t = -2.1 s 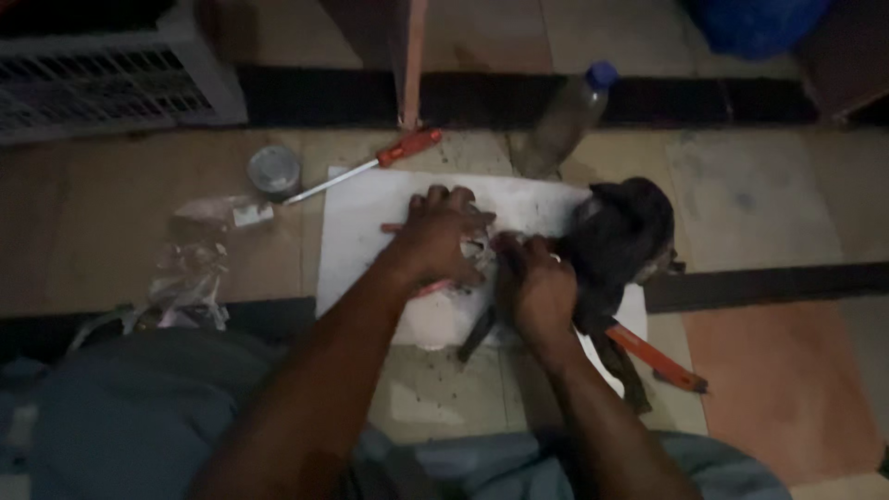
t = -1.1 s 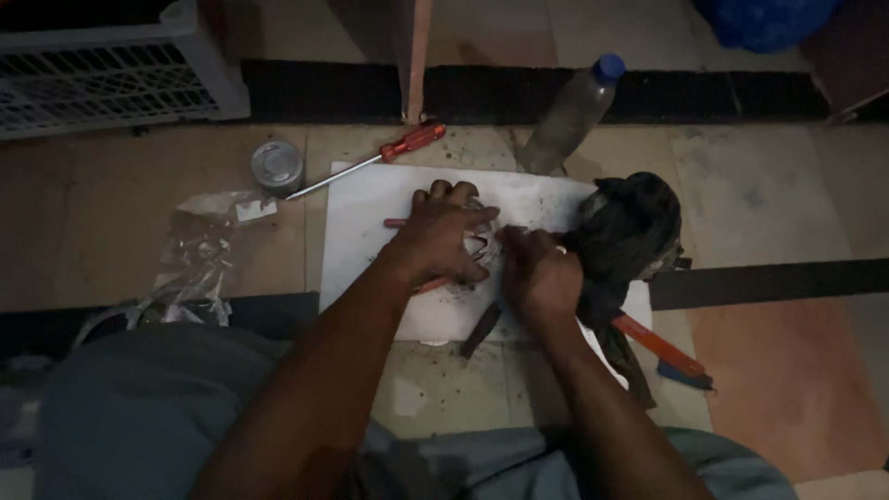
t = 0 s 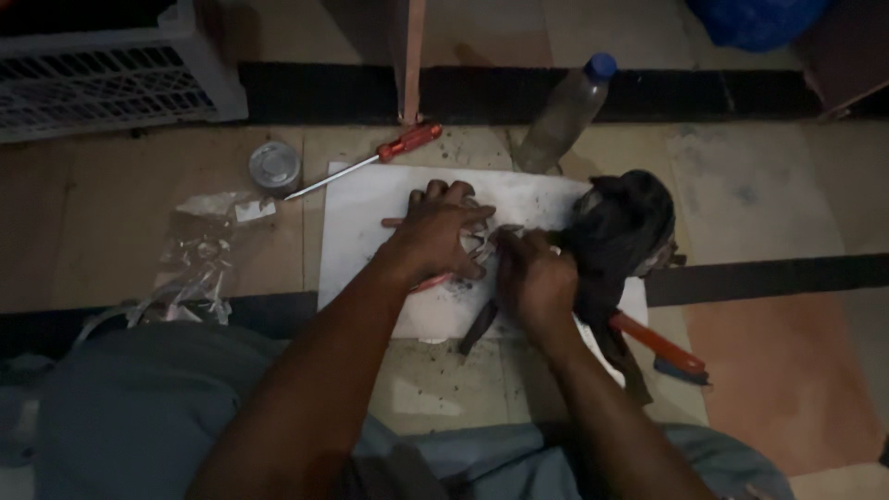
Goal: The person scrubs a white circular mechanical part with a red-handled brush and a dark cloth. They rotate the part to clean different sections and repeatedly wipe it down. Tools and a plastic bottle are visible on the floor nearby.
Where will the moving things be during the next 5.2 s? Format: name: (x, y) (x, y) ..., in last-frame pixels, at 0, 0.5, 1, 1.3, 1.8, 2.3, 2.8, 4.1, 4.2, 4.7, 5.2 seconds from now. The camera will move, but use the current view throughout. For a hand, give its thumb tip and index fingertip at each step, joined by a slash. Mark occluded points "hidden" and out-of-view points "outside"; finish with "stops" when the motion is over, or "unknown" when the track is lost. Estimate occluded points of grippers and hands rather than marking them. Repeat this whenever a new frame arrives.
left hand: (473, 284)/(491, 215) (474, 285)/(493, 219) (473, 285)/(489, 218) (470, 285)/(488, 220) (485, 282)/(479, 199) (477, 283)/(482, 203) stops
right hand: (507, 253)/(499, 240) (506, 249)/(504, 235) (503, 243)/(502, 234) (504, 258)/(496, 238) (520, 248)/(522, 227) (506, 245)/(505, 234) (517, 258)/(507, 241) (506, 262)/(502, 245) (504, 257)/(501, 245) (503, 262)/(499, 251) (503, 269)/(494, 249)

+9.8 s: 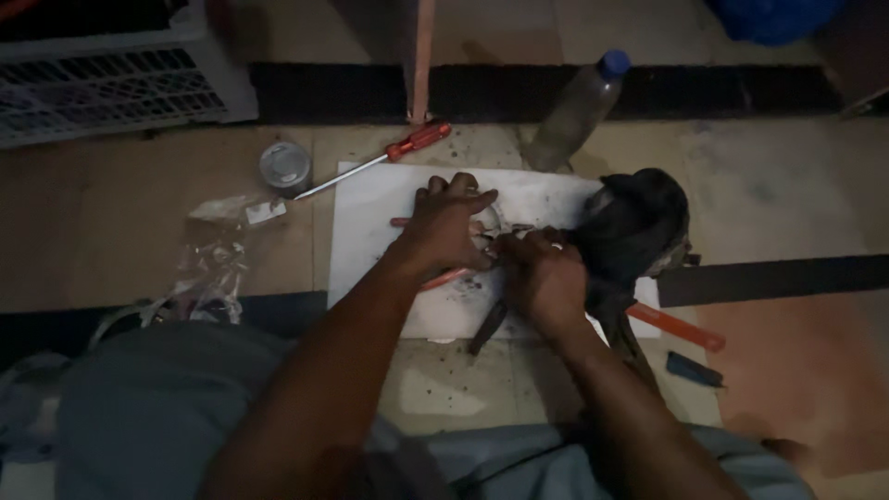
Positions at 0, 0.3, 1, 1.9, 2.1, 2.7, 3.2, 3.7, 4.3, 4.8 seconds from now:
white toothed ring: (467, 229) (458, 227) (497, 204) (542, 209) (539, 172) (540, 174) (548, 162) (547, 154) (541, 153) (464, 173)
long flat red-handled brush: (613, 297) (612, 305) (607, 314) (606, 332) (606, 336) hidden hidden hidden hidden (592, 319)
dark cloth: (631, 236) (625, 238) (623, 244) (580, 239) (573, 261) (557, 265) (558, 264) (557, 265) (554, 266) (587, 238)
left hand: (481, 270)/(492, 195) (479, 268)/(484, 189) (525, 196)/(487, 115) (551, 180)/(554, 187) (503, 118)/(521, 128) (482, 103)/(530, 109) (484, 102)/(542, 105) (492, 110)/(539, 113) (494, 108)/(537, 114) (460, 120)/(462, 129)
right hand: (508, 261)/(498, 246) (515, 240)/(515, 230) (531, 211)/(519, 208) (573, 208)/(578, 186) (610, 218)/(616, 203) (575, 199)/(567, 195) (584, 195)/(568, 197) (584, 192)/(565, 191) (563, 198)/(565, 176) (508, 254)/(505, 236)

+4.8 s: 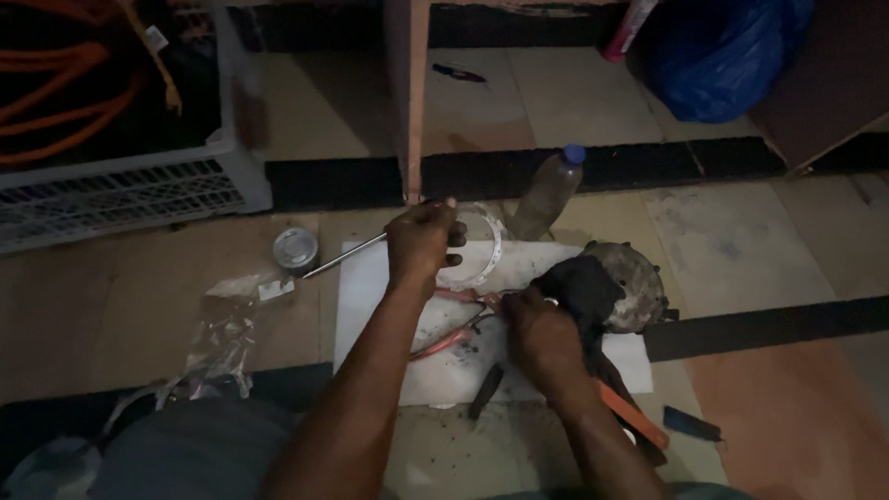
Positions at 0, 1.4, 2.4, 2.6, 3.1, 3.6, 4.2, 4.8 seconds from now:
white toothed ring: (460, 247) (530, 217) (497, 258) (489, 247) (477, 244) (477, 241) (492, 243) (471, 238)
long flat red-handled brush: (590, 376) hidden (560, 355) (559, 347) (629, 310) (569, 333) (548, 346) (553, 343)
dark cloth: (578, 299) (527, 322) (572, 305) stops
left hand: (454, 203)/(456, 210) (441, 190)/(467, 177) (469, 263)/(498, 224) (459, 246)/(499, 212) (428, 222)/(474, 196) (426, 231)/(466, 188) (429, 225)/(490, 202) (444, 249)/(464, 194)
right hand: (506, 317)/(502, 301) (570, 260)/(564, 270) (522, 274)/(514, 269) (522, 272)/(506, 271) (566, 259)/(560, 227) (519, 288)/(520, 249) (523, 275)/(527, 254) (512, 287)/(511, 252)

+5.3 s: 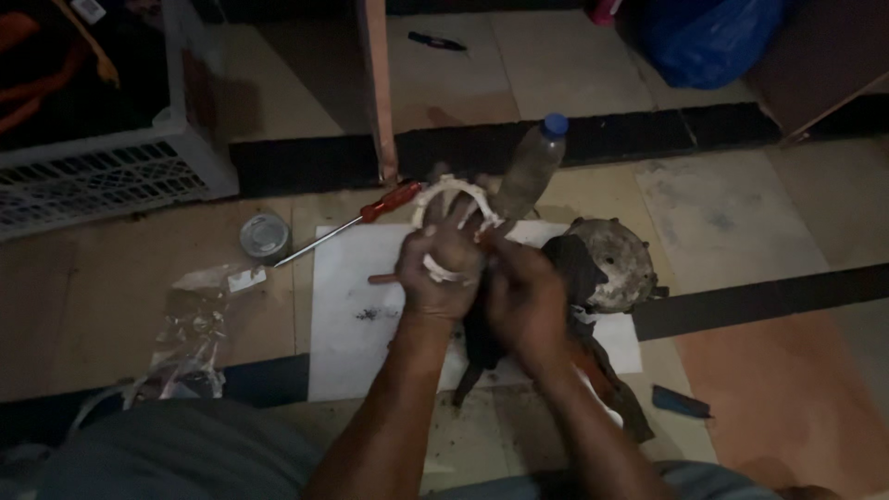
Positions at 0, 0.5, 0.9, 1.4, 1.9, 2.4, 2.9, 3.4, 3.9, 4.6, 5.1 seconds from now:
white toothed ring: (453, 229) (446, 225) (434, 213) (435, 214) (439, 212) (434, 214) (427, 212) (432, 214) (440, 216) (448, 216) (442, 204)
long flat red-handled brush: (556, 326) (546, 314) (521, 304) (525, 302) (532, 300) (521, 304) (517, 304) (516, 312) (514, 310) (549, 302) (543, 292)
left hand: (422, 233)/(445, 182) (413, 231)/(438, 171) (404, 229)/(427, 182) (407, 223)/(433, 169) (410, 233)/(434, 180) (407, 228)/(432, 174) (394, 223)/(425, 160) (405, 223)/(428, 162) (409, 220)/(441, 180) (405, 228)/(434, 170) (404, 224)/(429, 165)
right hand: (493, 275)/(485, 240) (490, 263)/(483, 236) (480, 266)/(468, 240) (480, 267)/(472, 238) (480, 268)/(473, 236) (482, 267)/(472, 235) (474, 264)/(472, 232) (473, 265)/(471, 229) (474, 265)/(472, 233) (491, 262)/(492, 228) (487, 250)/(490, 222)

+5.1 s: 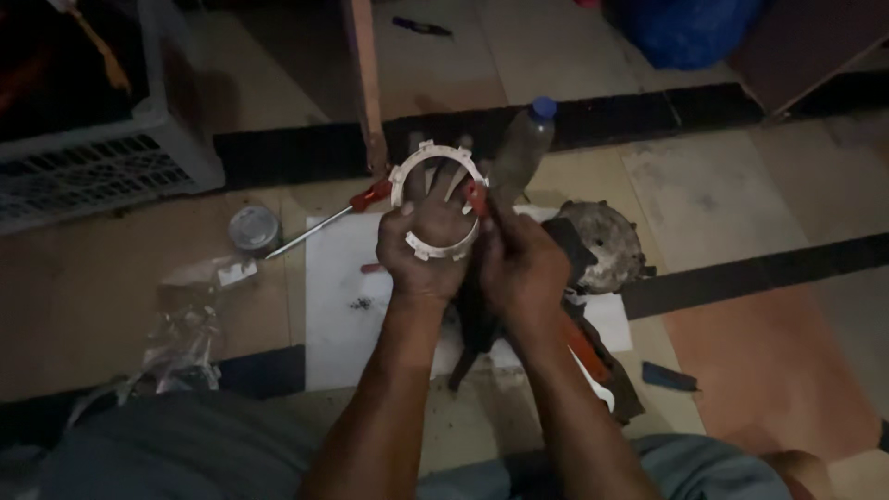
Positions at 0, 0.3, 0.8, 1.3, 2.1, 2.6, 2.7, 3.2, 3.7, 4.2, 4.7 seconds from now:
white toothed ring: (438, 200) (446, 211) (453, 204) (440, 208) (458, 209) (448, 209) (459, 210) (444, 205) (445, 204) (452, 211) (443, 208)
long flat red-handled brush: (539, 283) (547, 293) (535, 316) (525, 329) (518, 311) (490, 355) (518, 305) (489, 356) (507, 312) (512, 322) (486, 355)
left hand: (401, 221)/(423, 161) (409, 229)/(439, 174) (409, 219)/(441, 170) (401, 200)/(436, 152) (421, 196)/(458, 158) (406, 191)/(450, 152) (415, 197)/(458, 160) (391, 183)/(425, 161) (398, 194)/(444, 151) (399, 198)/(445, 163) (399, 185)/(442, 148)
right hand: (484, 243)/(485, 216) (491, 256)/(494, 226) (484, 255)/(488, 222) (487, 283)/(482, 233) (493, 273)/(493, 247) (475, 259)/(477, 218) (494, 275)/(502, 235) (474, 256)/(482, 217) (481, 251)/(485, 209) (484, 252)/(491, 214) (478, 261)/(486, 215)

